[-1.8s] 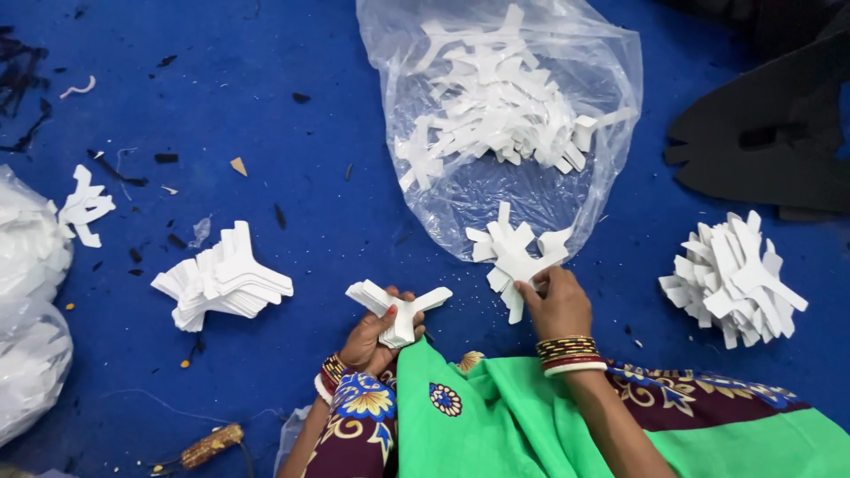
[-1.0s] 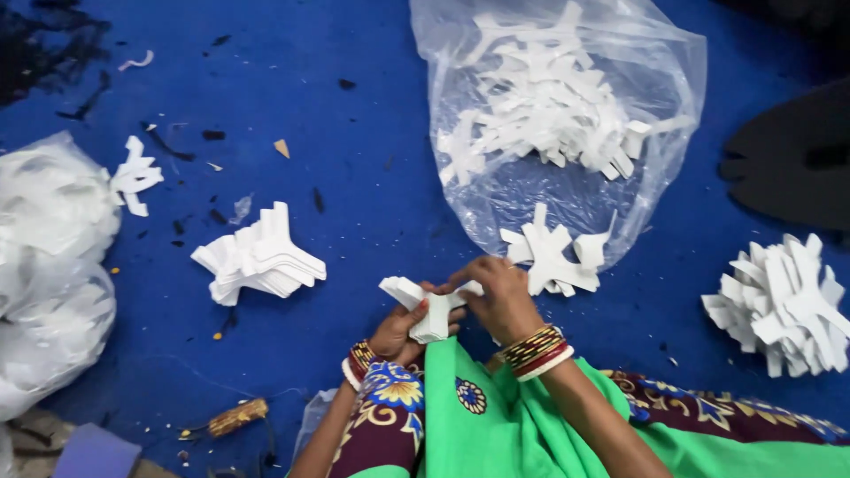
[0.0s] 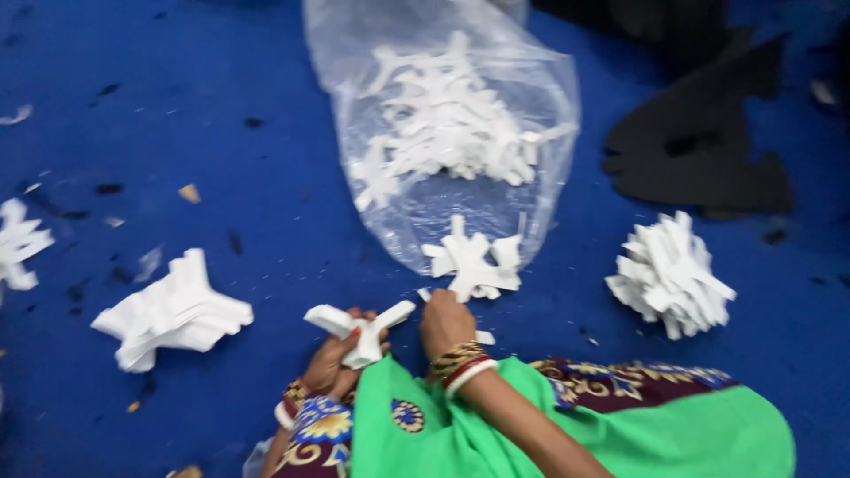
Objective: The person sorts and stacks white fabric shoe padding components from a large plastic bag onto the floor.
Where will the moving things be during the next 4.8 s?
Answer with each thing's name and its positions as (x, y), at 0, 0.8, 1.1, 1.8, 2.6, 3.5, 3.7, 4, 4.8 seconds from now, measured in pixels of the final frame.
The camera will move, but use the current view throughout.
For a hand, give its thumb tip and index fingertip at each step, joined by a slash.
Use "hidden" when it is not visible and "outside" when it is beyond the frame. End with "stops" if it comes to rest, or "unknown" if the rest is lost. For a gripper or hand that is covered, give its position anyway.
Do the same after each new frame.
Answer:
white Y-shaped pad: (449, 323) (672, 278) stops
white Y-shaped pad: (506, 251) (506, 251) (501, 265) (454, 303) (391, 317) (369, 338) stops
white Y-shaped pad: (471, 270) (471, 270) (471, 270) (471, 270) (471, 270) (471, 270) (471, 270) (471, 270) (468, 287)
left hand: (359, 333)/(360, 319) (356, 334)/(357, 322) (354, 337)/(355, 323) (362, 343)/(361, 325) (357, 346)/(371, 328) (343, 328)/(359, 323) (336, 327)/(354, 325) (337, 325)/(350, 327) (345, 327)/(358, 324)
right hand: (439, 307)/(444, 306) (549, 265)/(546, 245) (509, 248)/(508, 239) (448, 311)/(451, 289) (397, 310)/(395, 300) (381, 330)/(393, 325) (391, 327)/(397, 321) (442, 289)/(452, 277) (462, 316)/(461, 290)

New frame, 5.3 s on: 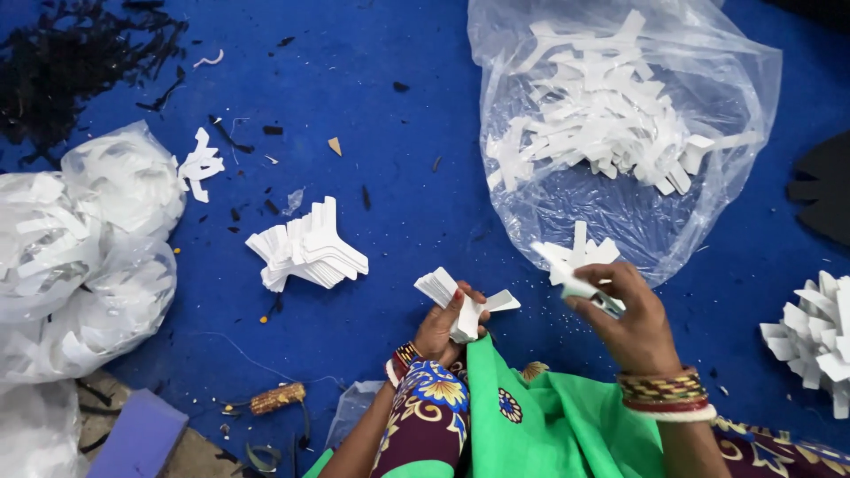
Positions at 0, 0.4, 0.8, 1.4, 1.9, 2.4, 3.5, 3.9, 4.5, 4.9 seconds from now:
white Y-shaped pad: (572, 275) (476, 307) (477, 310) (474, 309) (479, 307) (477, 303) stops
white Y-shaped pad: (579, 284) (501, 353) (501, 353) (584, 303) (643, 295) outside outside outside hidden hidden
white Y-shaped pad: hidden hidden hidden hidden hidden (609, 271) (637, 261) (644, 258) outside outside
right hand: (570, 304)/(577, 278) (491, 312)/(475, 297) (501, 313)/(509, 298) (583, 319)/(583, 282) (662, 305)/(663, 278) outside (622, 280)/(618, 280) (634, 279)/(630, 258) outside (773, 291)/(784, 280)

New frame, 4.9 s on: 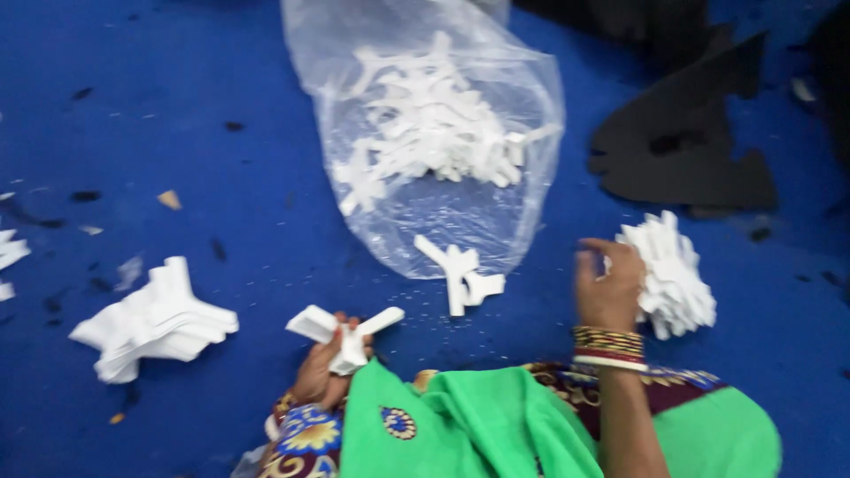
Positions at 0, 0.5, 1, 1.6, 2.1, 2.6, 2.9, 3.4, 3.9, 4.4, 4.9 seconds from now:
stack of white Y-shaped pads: (348, 337) (351, 342) (351, 335) (348, 334) (349, 334) (351, 342) (348, 344) (345, 333) (370, 352) (368, 349) (354, 344)
white Y-shaped pad: (453, 266) (461, 280) (402, 305) (355, 331) (354, 332) (358, 339) hidden hidden hidden hidden hidden
white Y-shaped pad: (482, 284) (482, 284) (482, 284) (470, 274) (478, 291) (455, 301) (361, 335) (371, 346) (378, 354) (377, 350) (363, 342)
bunch of loose white pads: (442, 133) (442, 133) (442, 133) (442, 133) (442, 133) (442, 133) (442, 133) (442, 133) (451, 133) (464, 154) (468, 264)
left hand: (338, 330)/(345, 320) (344, 332)/(349, 323) (344, 327)/(352, 312) (339, 327)/(346, 313) (340, 326)/(346, 314) (344, 331)/(351, 319) (347, 336)/(358, 317) (352, 330)/(369, 318) (363, 351)/(361, 334) (361, 346)/(366, 331) (344, 333)/(354, 321)
right hand: (585, 258)/(590, 248) (455, 276)/(463, 268) (424, 301)/(425, 297) (452, 284)/(465, 271) (489, 301)/(489, 283) (441, 328)/(440, 322) (356, 321)/(350, 324) (352, 304)/(359, 297) (443, 185)/(438, 135) (464, 168)/(450, 149) (480, 336)/(454, 278)

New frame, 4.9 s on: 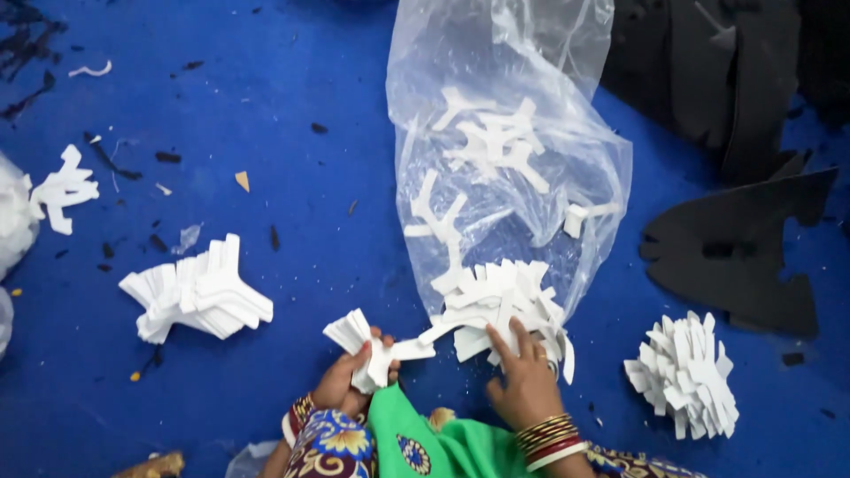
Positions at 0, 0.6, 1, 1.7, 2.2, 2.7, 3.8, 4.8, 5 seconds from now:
white Y-shaped pad: hidden (499, 327) (490, 325) (386, 355) (382, 352) (381, 350) (383, 352) hidden hidden
white Y-shaped pad: hidden hidden hidden hidden (502, 290) (502, 290) (501, 301) (390, 349) (389, 349)
right hand: (500, 378)/(488, 316) (489, 351)/(514, 325) (479, 355)/(501, 328) (403, 362)/(402, 340) (484, 310)/(489, 288) (481, 362)/(495, 343) (494, 321)/(506, 302) (438, 357)/(440, 341) (484, 366)/(474, 349)

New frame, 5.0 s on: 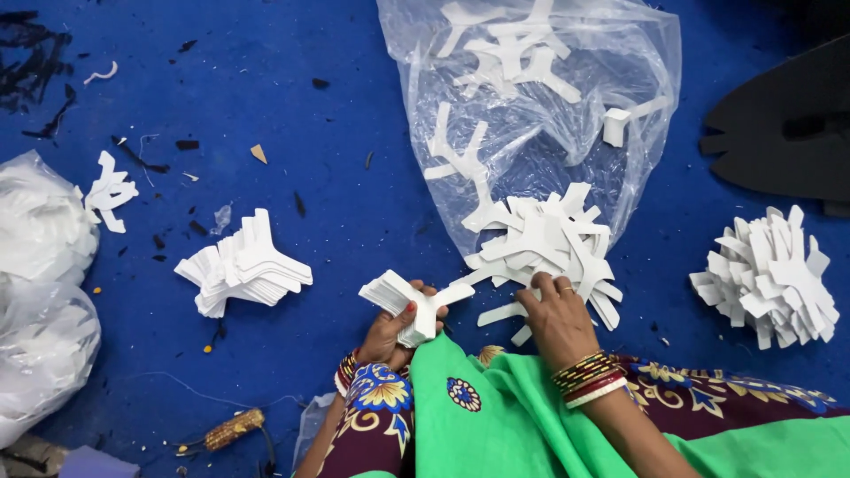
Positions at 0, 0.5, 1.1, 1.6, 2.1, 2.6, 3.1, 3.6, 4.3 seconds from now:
stack of white Y-shaped pads: (417, 307) (418, 313) (419, 312) (418, 314) (416, 314) (414, 319) (417, 317) (398, 307) (410, 312)
white Y-shaped pad: (545, 288) (557, 295) (759, 264) (778, 284) stops
white Y-shaped pad: hidden hidden hidden (535, 241) (554, 245) (433, 298) (426, 312) (404, 303) (418, 309)
white Y-shaped pad: hidden hidden hidden hidden hidden hidden (539, 248) (519, 253) (551, 264)
left hand: (414, 304)/(423, 285) (411, 308)/(424, 293) (411, 307)/(423, 292) (413, 309)/(421, 295) (412, 308)/(420, 294) (416, 311)/(424, 293) (410, 310)/(417, 293) (389, 299)/(398, 282) (401, 306)/(412, 290)
right hand: (533, 312)/(520, 296) (571, 292)/(566, 276) (724, 265)/(738, 254) (527, 262)/(533, 233) (539, 259)/(545, 252) (453, 295)/(450, 293) (451, 303)/(459, 306) (512, 265)/(507, 252) (567, 275)/(569, 274)

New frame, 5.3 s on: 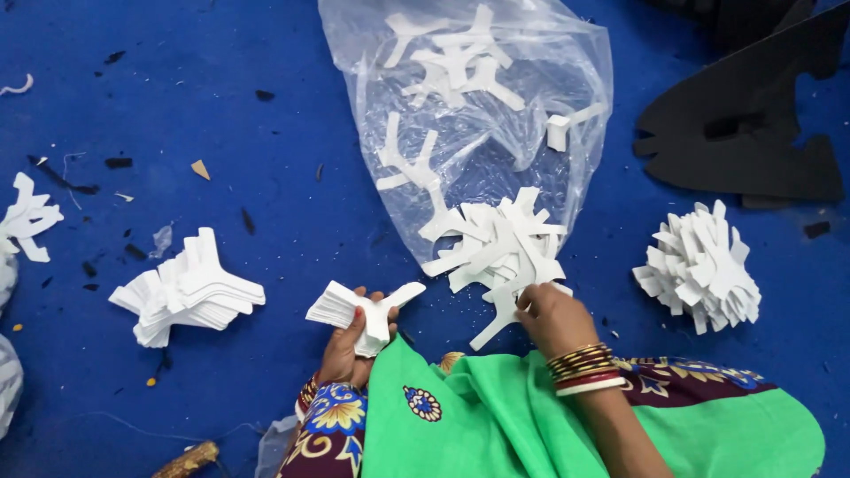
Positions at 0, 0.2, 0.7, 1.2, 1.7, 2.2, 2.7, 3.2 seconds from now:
stack of white Y-shaped pads: (368, 315) (369, 314) (376, 324) (373, 332) (377, 330) (376, 323) stops
white Y-shaped pad: (509, 309) (508, 307) (450, 305) (391, 335) (388, 328) (388, 326) (386, 322) (389, 316)
left hand: (360, 311)/(363, 292) (360, 309)/(366, 291) (368, 317)/(378, 298) (371, 330)/(388, 305) (376, 330)/(388, 303) (377, 324)/(386, 294) (375, 316)/(380, 291) (378, 315)/(383, 293)
right hand: (519, 312)/(524, 301) (527, 318)/(519, 301) (473, 310)/(462, 303) (409, 325)/(403, 323) (412, 303)/(422, 311) (608, 305)/(601, 309) (561, 329)/(560, 300) (420, 296)/(427, 291)

